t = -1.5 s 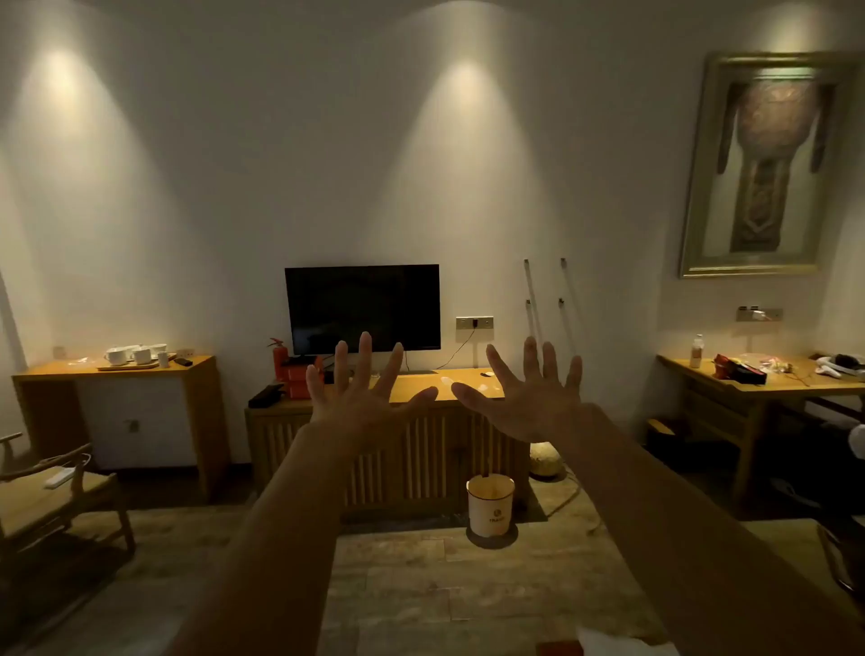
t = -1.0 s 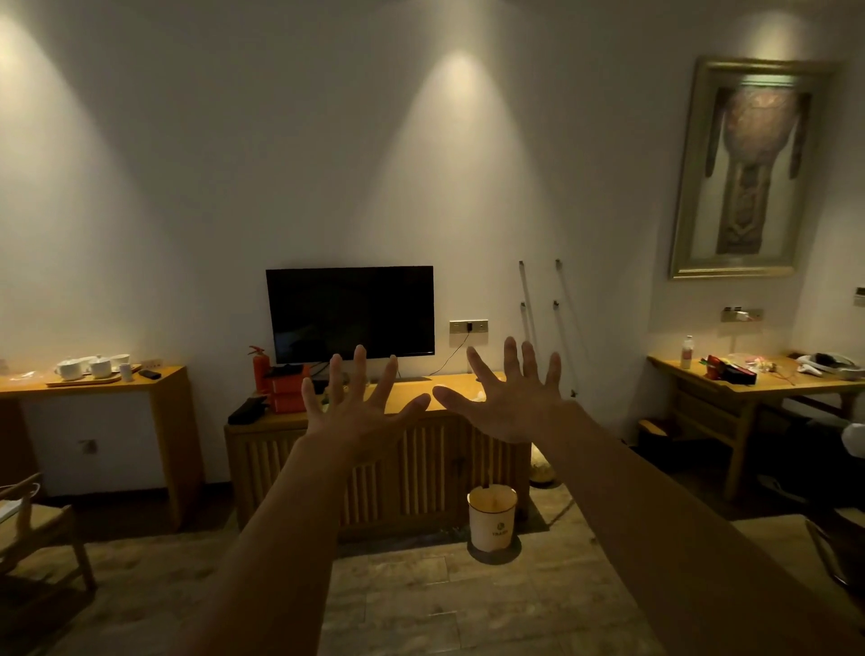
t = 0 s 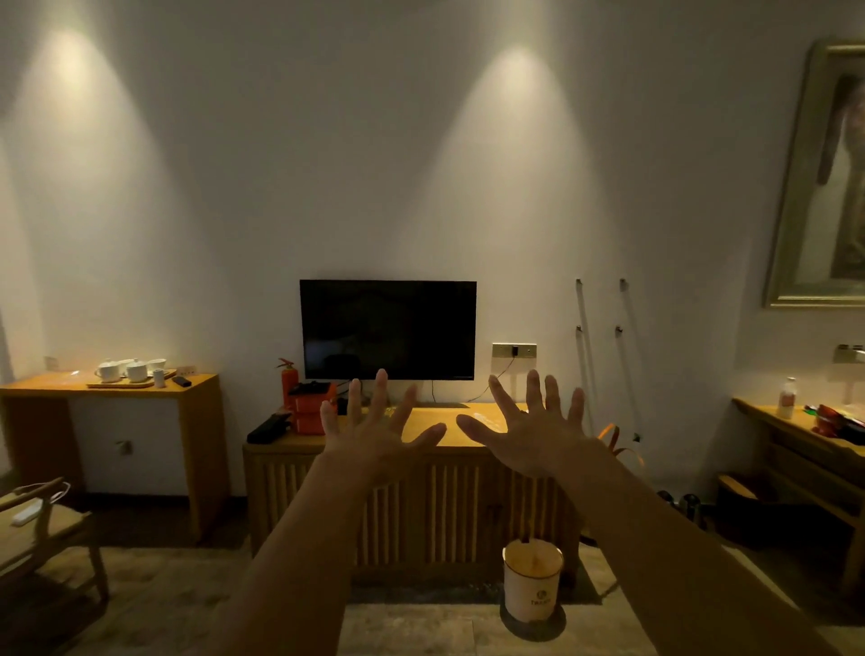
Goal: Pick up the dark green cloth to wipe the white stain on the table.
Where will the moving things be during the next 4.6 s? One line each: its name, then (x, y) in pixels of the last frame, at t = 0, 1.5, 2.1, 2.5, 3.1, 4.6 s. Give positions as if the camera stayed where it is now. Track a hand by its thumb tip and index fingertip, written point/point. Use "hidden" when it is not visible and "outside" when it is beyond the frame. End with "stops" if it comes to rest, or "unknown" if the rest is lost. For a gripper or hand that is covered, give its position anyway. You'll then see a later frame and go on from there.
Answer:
left hand: (437, 432)/(415, 381) (392, 358)/(380, 334) (396, 352)/(384, 332) (413, 344)/(399, 327) (410, 342)/(400, 328) (370, 355)/(362, 350)
right hand: (471, 422)/(494, 372) (408, 356)/(426, 331) (413, 345)/(426, 325) (426, 342)/(436, 325) (421, 342)/(429, 328) (376, 356)/(384, 350)

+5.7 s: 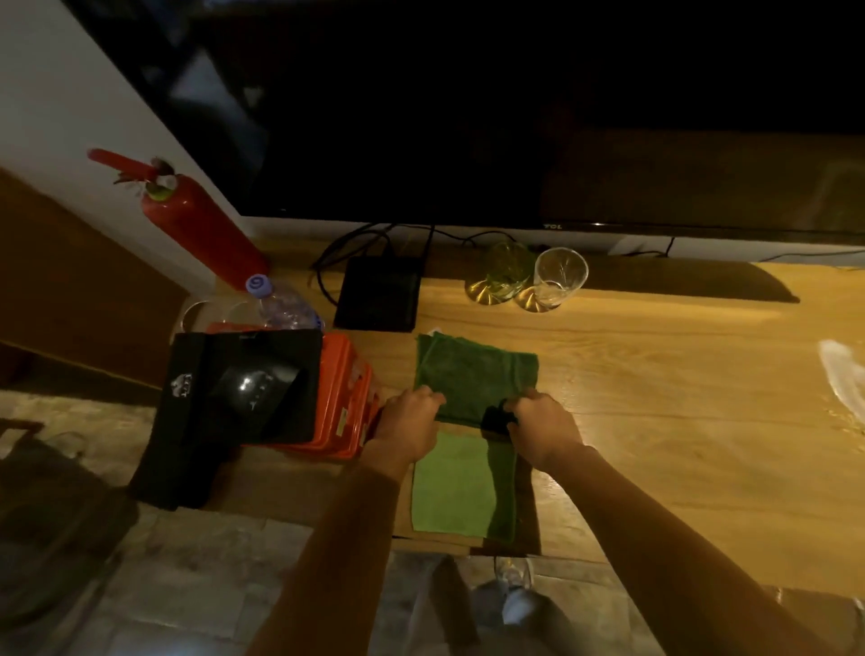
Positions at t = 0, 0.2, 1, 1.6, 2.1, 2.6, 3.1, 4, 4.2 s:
dark green cloth: (476, 381) (476, 383) (492, 370) (666, 419) outside outside outside (801, 324) (794, 321)
left hand: (432, 421)/(442, 399) (425, 423)/(443, 394) (447, 370)/(454, 354) (641, 403)/(690, 394) outside outside outside (795, 354)/(788, 338) (806, 354)/(814, 317)
right hand: (511, 422)/(508, 411) (508, 432)/(503, 412) (530, 397)/(533, 386) (756, 464)/(753, 440) outside outside outside outside outside/(862, 328)

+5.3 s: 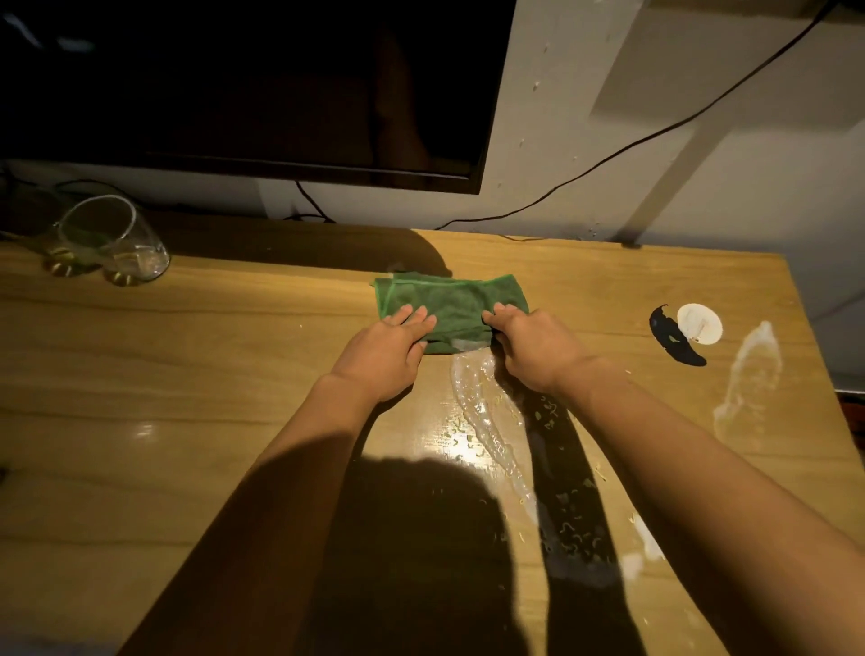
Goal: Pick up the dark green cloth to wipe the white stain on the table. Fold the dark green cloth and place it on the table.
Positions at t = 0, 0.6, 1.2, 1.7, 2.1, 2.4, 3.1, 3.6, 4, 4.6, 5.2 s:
dark green cloth: (450, 311) (425, 415) (434, 502) (490, 564) (557, 642) outside outside outside outside (669, 352) (552, 282)
left hand: (421, 338)/(433, 308) (384, 449)/(400, 409) (417, 558)/(420, 504) (472, 618)/(476, 561) outside/(554, 641) outside outside outside outside (588, 313)/(607, 293) (526, 295)/(527, 290)
right hand: (507, 336)/(485, 303) (492, 455)/(469, 421) (520, 524)/(482, 486) (566, 608)/(524, 552) outside/(585, 638) outside outside outside outside (775, 328)/(741, 320) (600, 308)/(584, 297)

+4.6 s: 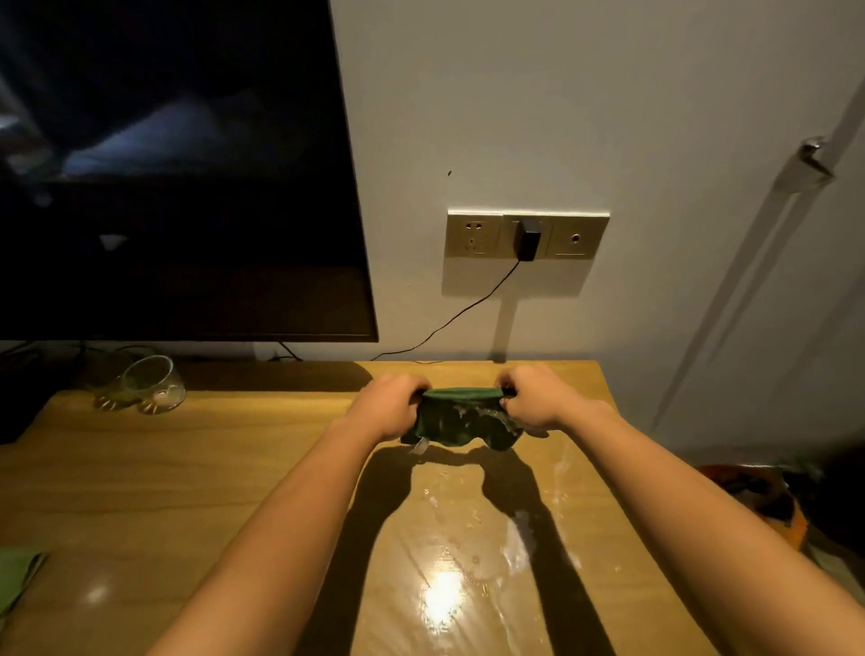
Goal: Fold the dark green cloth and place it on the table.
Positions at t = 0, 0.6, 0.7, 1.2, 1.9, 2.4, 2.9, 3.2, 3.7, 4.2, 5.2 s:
dark green cloth: (464, 417) (439, 388) (439, 388) (435, 401) (436, 464) (438, 504) (446, 553) (456, 591) outside outside (522, 647)
left hand: (419, 400)/(432, 390) (420, 397)/(423, 395) (418, 398)/(426, 391) (413, 413)/(429, 401) (409, 482)/(424, 463) (416, 528)/(430, 500) (425, 580)/(439, 544) (436, 620)/(450, 579) outside outside (469, 608)/(485, 606)
right hand: (507, 399)/(496, 397) (468, 403)/(461, 396) (468, 397)/(460, 388) (469, 415)/(461, 407) (477, 477)/(464, 462) (481, 520)/(467, 500) (494, 576)/(478, 556) (508, 633)/(489, 603) outside outside (575, 611)/(565, 628)

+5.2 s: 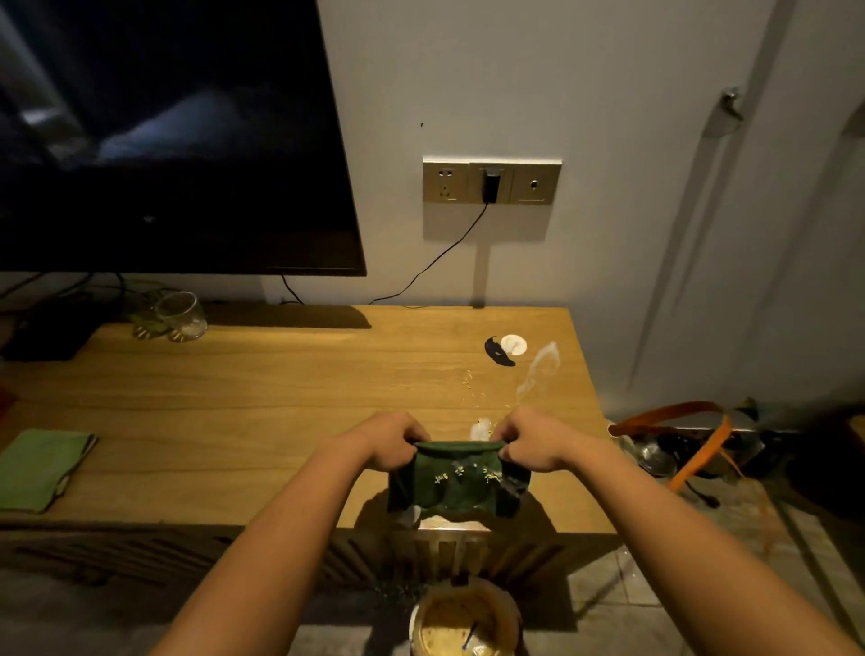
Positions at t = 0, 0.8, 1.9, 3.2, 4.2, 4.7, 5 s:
dark green cloth: (458, 477) (454, 316) (447, 371) (458, 536) (474, 622) (494, 569) (501, 539)
left hand: (419, 451)/(434, 454) (425, 304)/(437, 303) (413, 375)/(431, 360) (433, 551)/(453, 525) (429, 615)/(446, 592) (442, 566)/(460, 544) (454, 507)/(466, 513)
right hand: (501, 453)/(490, 461) (483, 307)/(478, 310) (483, 386)/(466, 366) (487, 565)/(465, 531) (516, 622)/(497, 604) (542, 568)/(520, 570) (545, 521)/(533, 524)

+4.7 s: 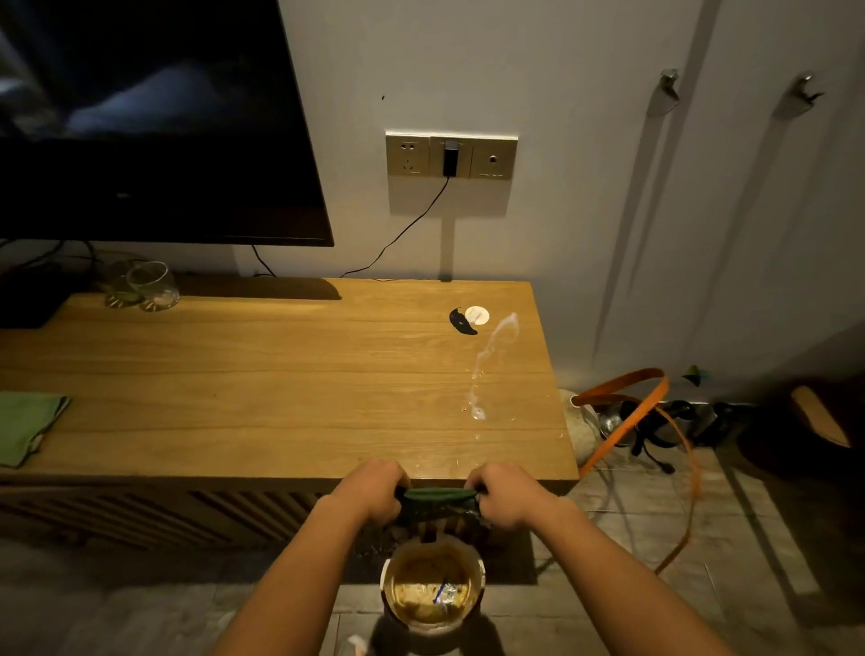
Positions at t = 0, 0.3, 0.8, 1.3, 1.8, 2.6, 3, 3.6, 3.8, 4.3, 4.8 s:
dark green cloth: (439, 505) (444, 476) (487, 364) (518, 274) (508, 298) (494, 339) (482, 371) (456, 440) (436, 462) (412, 540) (429, 502)
left hand: (392, 502)/(411, 485) (404, 449)/(415, 456) (452, 340)/(461, 345) (487, 266)/(492, 264) (489, 295)/(496, 290) (471, 340)/(486, 331) (453, 371)/(469, 362) (425, 445)/(444, 430) (418, 472)/(437, 455) (385, 522)/(407, 515) (388, 501)/(407, 504)
right hand: (481, 502)/(462, 504) (484, 460)/(473, 462) (530, 347)/(526, 353) (543, 266)/(540, 269) (529, 300)/(523, 297) (514, 352)/(509, 346) (509, 384)/(504, 376) (479, 463)/(476, 445) (452, 494)/(448, 482) (452, 511)/(447, 510) (467, 486)/(459, 491)

